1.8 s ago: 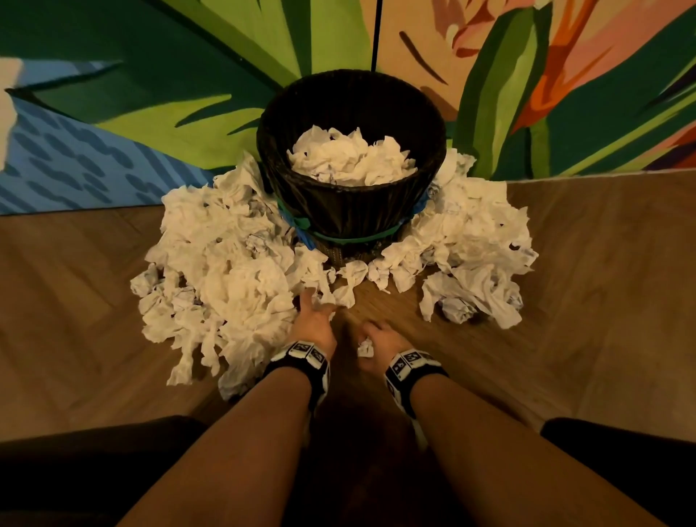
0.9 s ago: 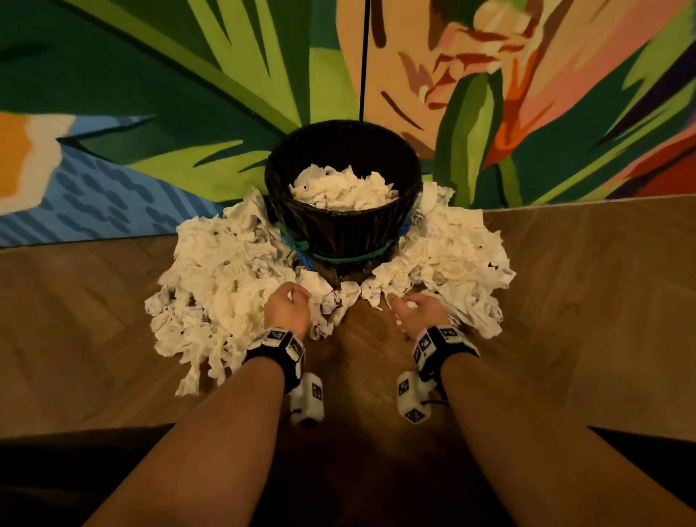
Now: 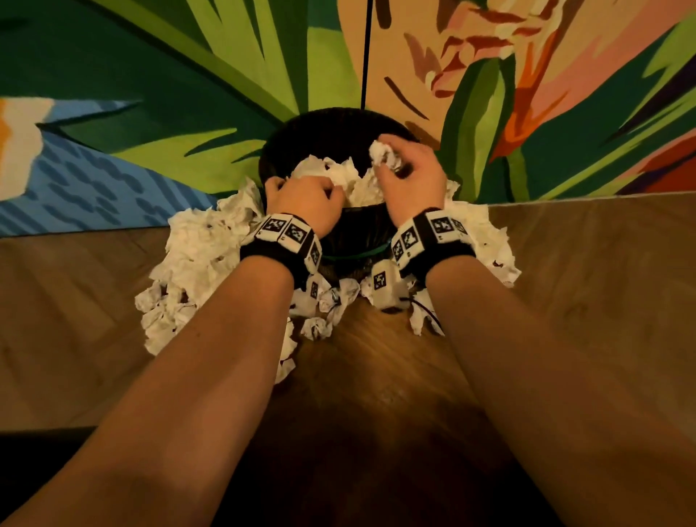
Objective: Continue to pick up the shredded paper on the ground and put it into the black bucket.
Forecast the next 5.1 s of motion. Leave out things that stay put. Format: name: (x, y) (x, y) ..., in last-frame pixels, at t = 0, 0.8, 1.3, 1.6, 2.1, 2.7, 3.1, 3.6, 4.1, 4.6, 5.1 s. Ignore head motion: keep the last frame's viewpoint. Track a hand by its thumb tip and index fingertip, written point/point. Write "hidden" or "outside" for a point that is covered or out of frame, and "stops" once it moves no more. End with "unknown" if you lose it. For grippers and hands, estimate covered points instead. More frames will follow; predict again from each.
crumpled white paper wad: (384, 156) (371, 180) (379, 187) (379, 187) (379, 187) (379, 187) (379, 187) (379, 187) (379, 187) (379, 187) hidden
twisted white paper piece: (345, 297) (345, 297) (345, 297) (345, 297) (349, 322) (352, 338) (352, 339) (331, 352) (330, 331) (342, 183) (325, 174)
handful of white paper scraps: hidden hidden hidden (424, 301) (401, 326) (388, 330) (387, 330) (387, 330) (374, 350) (447, 222) (375, 182)
left hand: (335, 183)/(325, 209) (324, 181)/(324, 189) (303, 276)/(305, 272) (342, 346)/(344, 319) (340, 354)/(338, 335) (343, 363)/(345, 348) (342, 376)/(357, 357) (334, 355)/(330, 351) (337, 330)/(336, 344) (352, 164)/(355, 176) (327, 184)/(323, 164)
right hand: (384, 162)/(385, 137) (373, 188)/(367, 185) (443, 275)/(440, 277) (401, 338)/(401, 312) (399, 344)/(394, 338) (392, 340)/(378, 325) (380, 330)/(370, 299) (386, 332)/(382, 323) (369, 353)/(362, 348) (433, 201)/(428, 218) (365, 181)/(367, 172)

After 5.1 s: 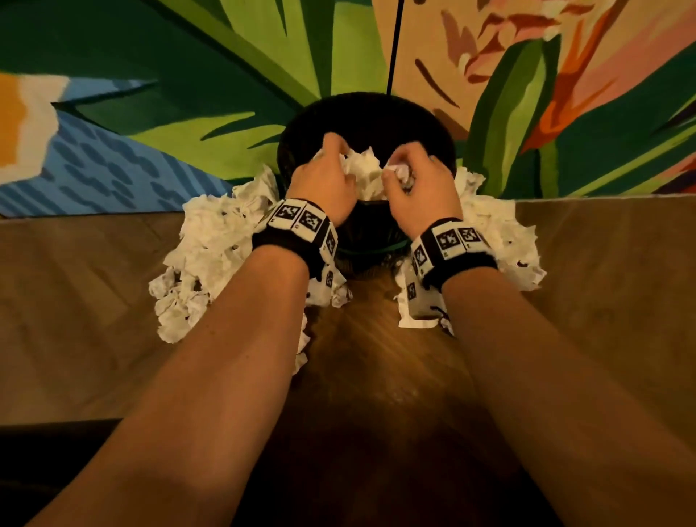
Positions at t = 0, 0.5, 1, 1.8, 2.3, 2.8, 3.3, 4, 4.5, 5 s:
bunch of torn white paper: hidden hidden hidden (292, 299) (301, 286) (367, 293) (351, 311) (384, 328) (341, 353) (363, 326)
crumpled white paper clump: hidden hidden hidden hidden hidden hidden hidden hidden (232, 303) (288, 303)
left hand: (349, 175)/(345, 153) (347, 173)/(341, 190) (288, 147)/(307, 157) (279, 325)/(270, 314) (280, 304)/(271, 295) (274, 312)/(268, 314) (282, 313)/(283, 310) (262, 311)/(246, 302) (221, 296)/(228, 303) (310, 304)/(290, 292)
right hand: (390, 172)/(392, 163) (388, 172)/(389, 189) (463, 143)/(448, 128) (300, 328)/(294, 287) (316, 273)/(313, 275) (377, 280)/(375, 274) (341, 318)/(329, 310) (371, 320)/(386, 306) (341, 356)/(318, 339) (353, 314)/(343, 306)

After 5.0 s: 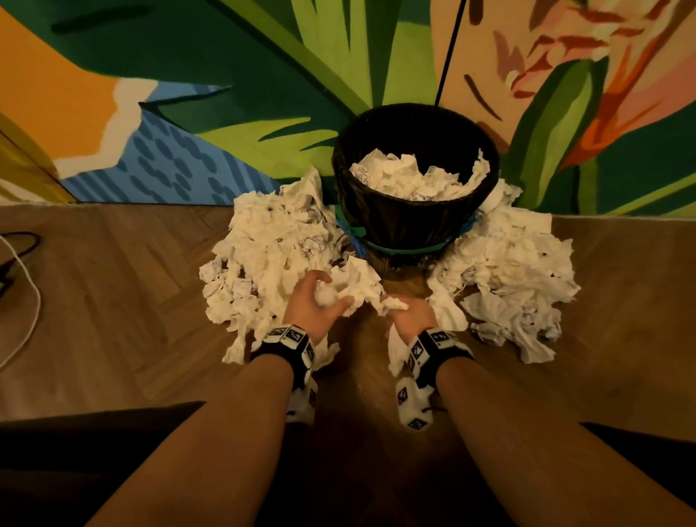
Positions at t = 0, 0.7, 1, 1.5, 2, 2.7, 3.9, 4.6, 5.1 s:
bunch of torn white paper: (395, 323) (467, 230) (502, 154) (462, 162) (432, 180) hidden (448, 173) stops
crumpled white paper clump: (329, 292) (347, 217) (377, 140) (402, 162) (390, 162) hidden hidden hidden hidden
handful of white paper strips: hidden hidden hidden hidden hidden hidden (368, 319) (345, 348) (377, 315)
left hand: (350, 295)/(332, 282) (343, 199)/(338, 207) (364, 141)/(379, 127) (405, 167)/(395, 175) (408, 179)/(400, 198) (301, 176)/(311, 187) (311, 283)/(320, 285) (323, 324)/(317, 323) (265, 276)/(277, 274)
right hand: (387, 309)/(378, 301) (457, 225)/(445, 235) (531, 149)/(521, 142) (426, 175)/(432, 204) (429, 179)/(424, 181) (433, 157)/(427, 168) (372, 307)/(364, 302) (349, 357)/(343, 349) (384, 302)/(396, 299)

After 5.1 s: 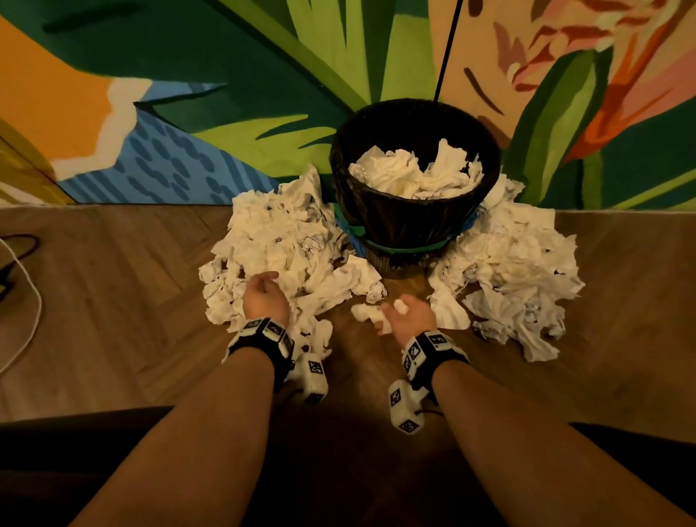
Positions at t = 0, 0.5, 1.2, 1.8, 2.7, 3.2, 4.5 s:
handful of white paper strips: (377, 314) (397, 326) (513, 206) (451, 146) hidden hidden hidden
large white paper clump: (311, 335) (325, 327) (365, 179) (378, 131) (402, 167) (398, 171) (398, 171)
left hand: (264, 277)/(276, 274) (328, 327)/(323, 308) (333, 163)/(325, 174) (374, 100)/(374, 96) (391, 163)/(369, 186) (370, 130)/(357, 156) (321, 213)/(309, 238)
right hand: (384, 302)/(397, 298) (394, 323)/(392, 309) (480, 196)/(495, 213) (442, 154)/(454, 139) (430, 179)/(446, 199) (441, 156)/(433, 155) (343, 250)/(360, 262)

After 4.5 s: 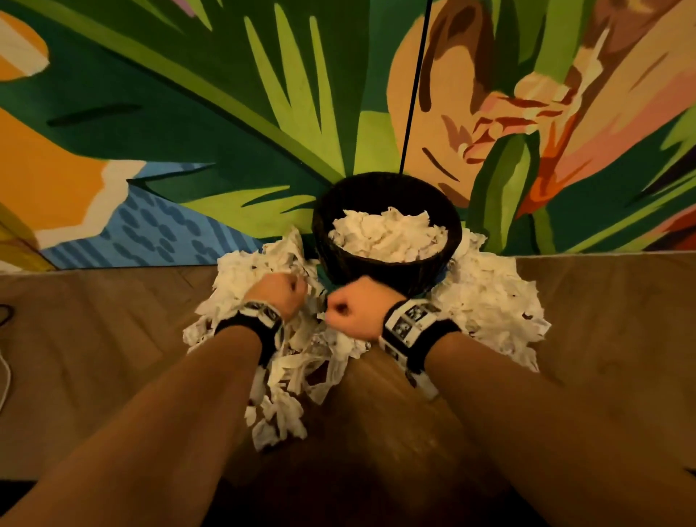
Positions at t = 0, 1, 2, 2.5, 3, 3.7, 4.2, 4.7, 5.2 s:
crumpled white paper piece: hidden hidden (344, 376) (365, 378) (346, 323) (372, 178) (383, 210) hidden hidden
torn white paper strips: hidden (338, 379) (351, 404) (391, 389) (423, 347) (464, 180) (402, 204) hidden hidden
left hand: (304, 275)/(294, 299) (289, 319)/(291, 315) (346, 339)/(338, 331) (377, 379)/(365, 355) (348, 332)/(362, 328) (369, 175)/(366, 156) (362, 191)/(372, 179) (282, 247)/(293, 244) (311, 359)/(311, 338)
right hand: (327, 312)/(343, 322) (365, 339)/(374, 347) (375, 397)/(363, 402) (394, 373)/(399, 379) (422, 340)/(425, 337) (459, 185)/(460, 169) (417, 198)/(399, 175) (314, 252)/(302, 257) (351, 351)/(335, 321)

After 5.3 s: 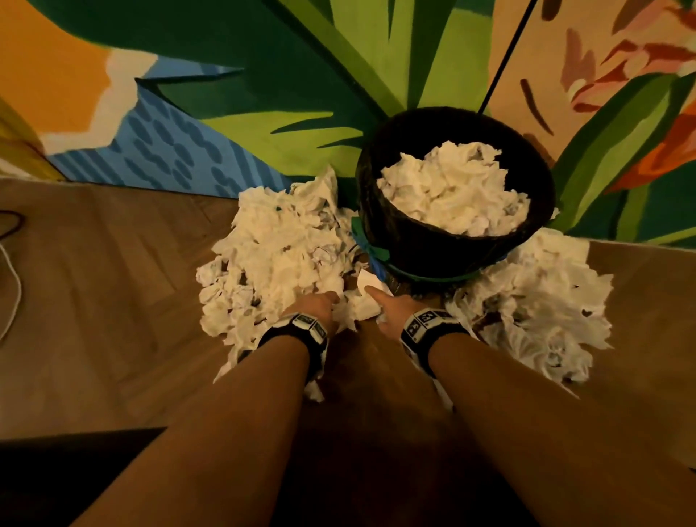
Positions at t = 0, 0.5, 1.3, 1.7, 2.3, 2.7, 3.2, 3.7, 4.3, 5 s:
small white paper shreds: hidden (333, 305) (346, 309) (337, 295) (335, 177) (437, 157) hidden hidden hidden hidden
white paper strip: hidden (382, 292) (385, 314) (393, 358) (523, 294) (534, 151) (460, 205) hidden hidden hidden
long white paper shred: hidden hidden hidden hidden hidden hidden hidden (322, 344) (322, 344) (340, 344)
left hand: (334, 320)/(337, 300) (325, 287)/(318, 284) (347, 309)/(345, 288) (350, 293)/(325, 284) (317, 170)/(339, 166) (447, 157)/(435, 151) (437, 195)/(407, 220) (373, 152)/(376, 161) (314, 332)/(320, 301) (314, 280)/(306, 297)
right hand: (378, 320)/(364, 285) (382, 295)/(389, 287) (396, 335)/(372, 312) (391, 350)/(383, 343) (541, 256)/(522, 274) (560, 149)/(581, 134) (470, 207)/(469, 216) (478, 179)/(462, 177) (388, 350)/(385, 335) (375, 360)/(371, 356)

